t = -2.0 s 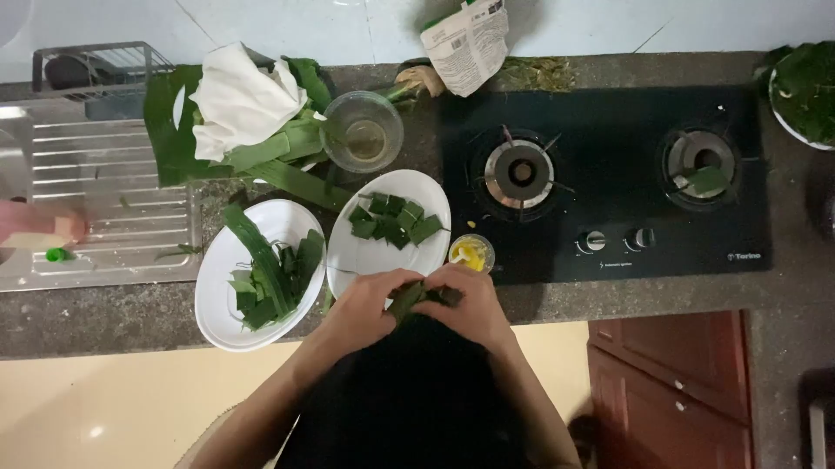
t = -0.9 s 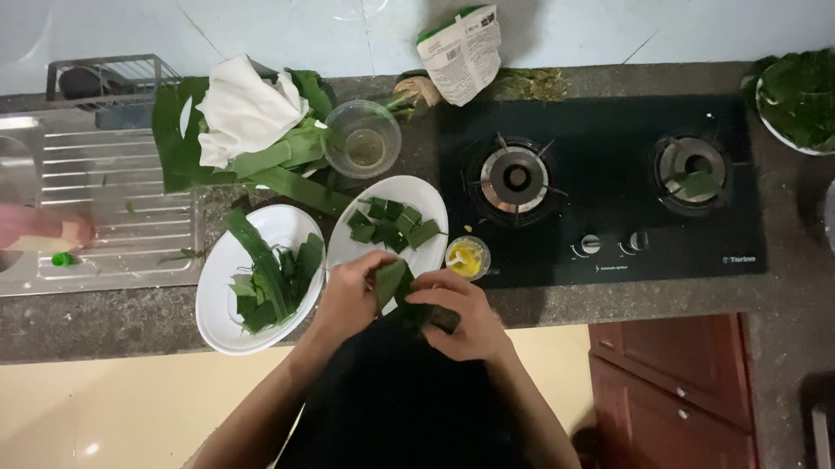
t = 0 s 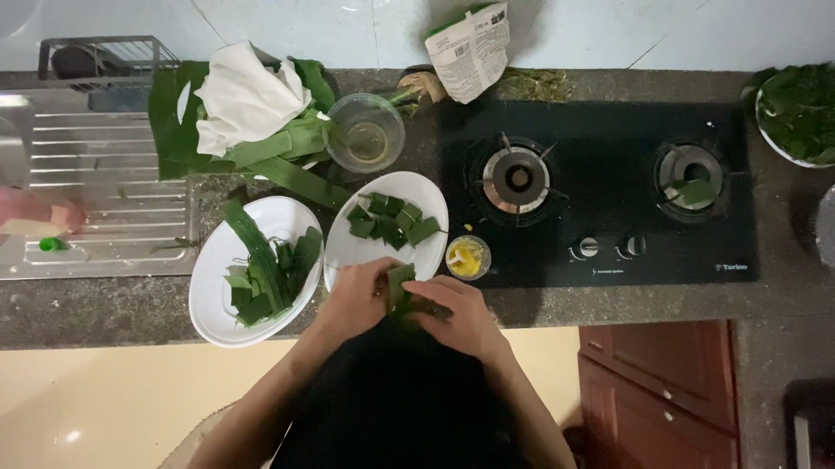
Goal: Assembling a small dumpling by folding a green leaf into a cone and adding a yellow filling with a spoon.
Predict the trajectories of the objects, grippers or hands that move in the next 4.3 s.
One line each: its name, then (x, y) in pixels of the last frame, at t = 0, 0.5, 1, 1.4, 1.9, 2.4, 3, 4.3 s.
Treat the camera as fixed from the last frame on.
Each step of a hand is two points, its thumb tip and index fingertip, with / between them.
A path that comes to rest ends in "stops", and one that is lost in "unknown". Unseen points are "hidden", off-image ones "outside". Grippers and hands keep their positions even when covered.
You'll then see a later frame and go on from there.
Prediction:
green banana leaf strip: (401, 290) (406, 312) (404, 316) (436, 354) (442, 354) (438, 351) (454, 348) (515, 283)
left hand: (394, 287)/(406, 274) (396, 301)/(412, 290) (393, 302)/(411, 292) (402, 305)/(413, 297) (407, 306)/(412, 302) (411, 308)/(410, 308) (417, 309)/(415, 308) (359, 284)/(359, 270)
right hand: (413, 311)/(403, 287) (412, 301)/(403, 288) (412, 310)/(403, 289) (421, 308)/(402, 289) (412, 313)/(403, 289) (415, 314)/(408, 288) (423, 313)/(415, 289) (545, 337)/(538, 289)

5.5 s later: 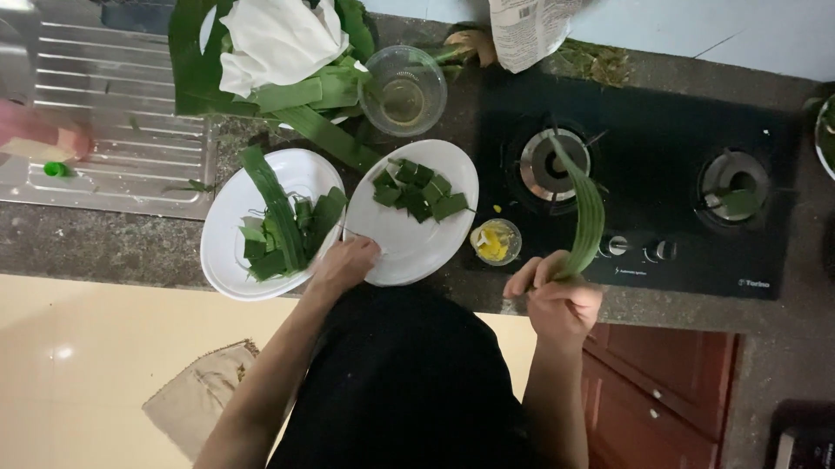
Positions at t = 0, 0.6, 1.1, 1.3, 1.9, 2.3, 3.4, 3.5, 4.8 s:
green banana leaf strip: (587, 215) (588, 232) (490, 244) (485, 235) (499, 236) (481, 239) (483, 238) (480, 238) (497, 238)
small piece of white dough: hidden hidden (438, 258) (447, 267) (457, 263) (450, 264) (443, 261) (444, 261) (453, 265)
left hand: (370, 265)/(373, 253) (377, 257)/(376, 251) (434, 265)/(433, 253) (443, 268)/(447, 261) (446, 271)/(445, 262) (447, 268)/(449, 256) (436, 256)/(436, 247) (435, 257)/(436, 247) (444, 276)/(442, 267)
right hand: (525, 299)/(533, 293) (519, 296)/(512, 298) (457, 274)/(454, 254) (450, 275)/(451, 253) (464, 260)/(461, 259) (447, 266)/(445, 260) (442, 273)/(454, 255) (442, 278)/(457, 257) (452, 272)/(460, 259)

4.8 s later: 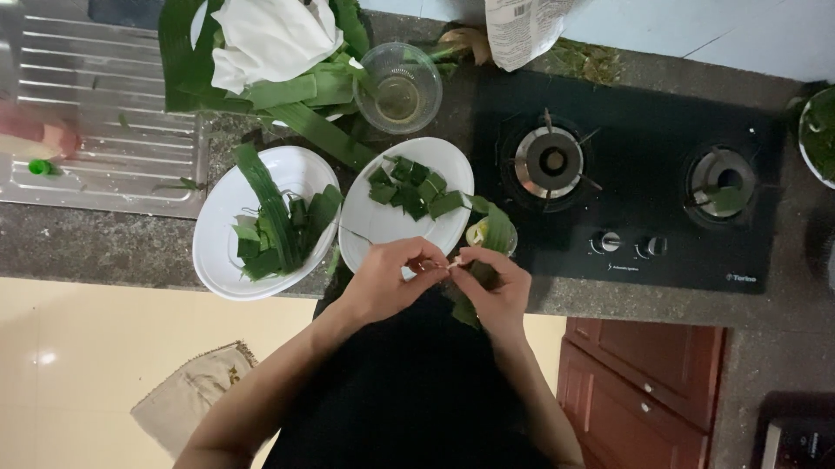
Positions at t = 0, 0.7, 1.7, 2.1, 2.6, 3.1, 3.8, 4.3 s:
green banana leaf strip: (497, 234) (500, 231) (475, 239) (480, 238) (477, 237) (478, 236) (476, 236) (485, 232)
left hand: (446, 272)/(444, 263) (445, 268)/(444, 257) (439, 268)/(438, 269) (440, 265)/(434, 261) (447, 269)/(445, 262) (448, 269)/(449, 256) (441, 269)/(439, 263) (438, 258)/(435, 253)
right hand: (453, 268)/(461, 255) (449, 262)/(461, 254) (433, 276)/(442, 257) (447, 265)/(452, 257) (435, 278)/(444, 255) (452, 266)/(448, 261) (443, 267)/(443, 261) (455, 251)/(447, 254)

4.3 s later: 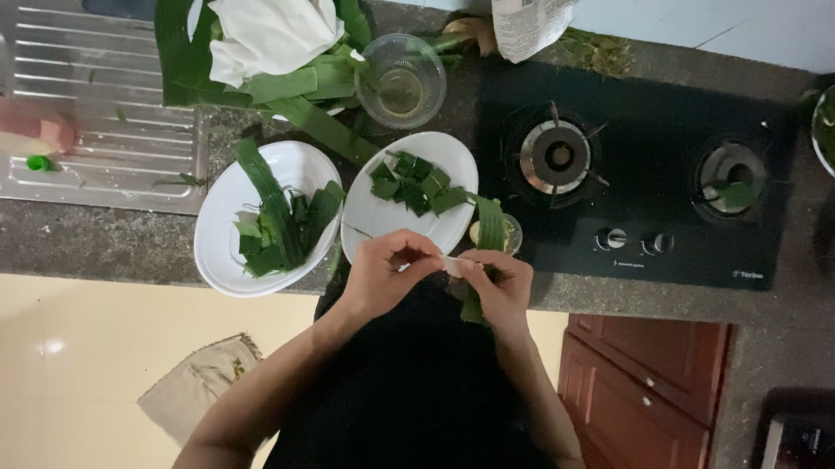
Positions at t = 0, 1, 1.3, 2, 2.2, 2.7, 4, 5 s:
green banana leaf strip: (491, 233) (500, 233) (500, 233) (495, 234) (483, 236) (481, 238) (476, 238) (468, 242)
left hand: (442, 259)/(439, 254) (441, 265)/(440, 259) (440, 267)/(441, 261) (442, 266)/(441, 260) (445, 270)/(445, 262) (446, 268)/(446, 262) (444, 268)/(444, 262) (453, 271)/(452, 264)
right hand: (459, 252)/(451, 255) (449, 268)/(464, 268) (452, 267)/(464, 269) (446, 266)/(457, 266) (434, 277)/(446, 267) (435, 279)/(442, 262) (435, 280)/(448, 277) (436, 282)/(446, 271)

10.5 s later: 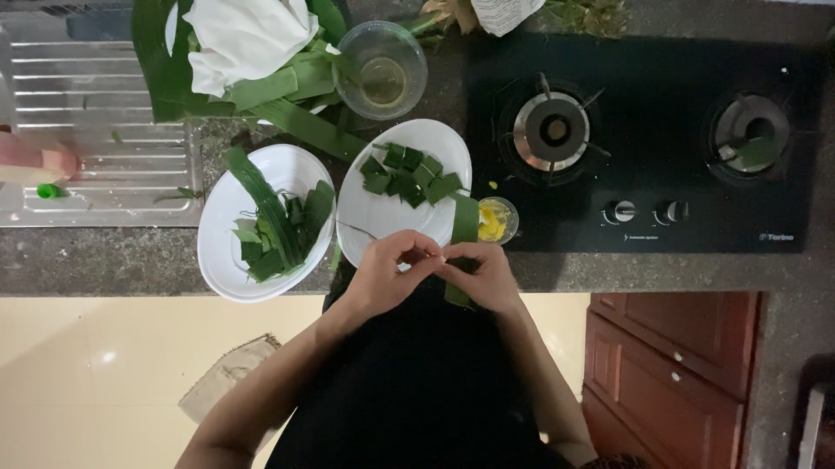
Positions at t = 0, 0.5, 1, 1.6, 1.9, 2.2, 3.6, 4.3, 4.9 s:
green banana leaf strip: (465, 232) (463, 230) (461, 230) (481, 220) (488, 221) (489, 229) (495, 258) (492, 244) (486, 219)
small piece of white dough: (441, 259) (441, 257) (449, 251) (458, 243) (462, 239) (461, 252) (461, 293) (452, 271) (455, 248)
left hand: (441, 259)/(439, 253) (442, 258)/(441, 250) (445, 262)/(442, 254) (468, 257)/(467, 249) (470, 248)/(465, 235) (457, 252)/(457, 241) (454, 283)/(460, 284) (420, 275)/(424, 266) (370, 305)/(370, 306)
right hand: (428, 267)/(428, 258) (429, 265)/(428, 257) (433, 266)/(430, 253) (454, 252)/(450, 242) (455, 249)/(455, 241) (449, 259)/(454, 250) (458, 278)/(459, 268) (460, 263)/(455, 267) (467, 238)/(464, 241)

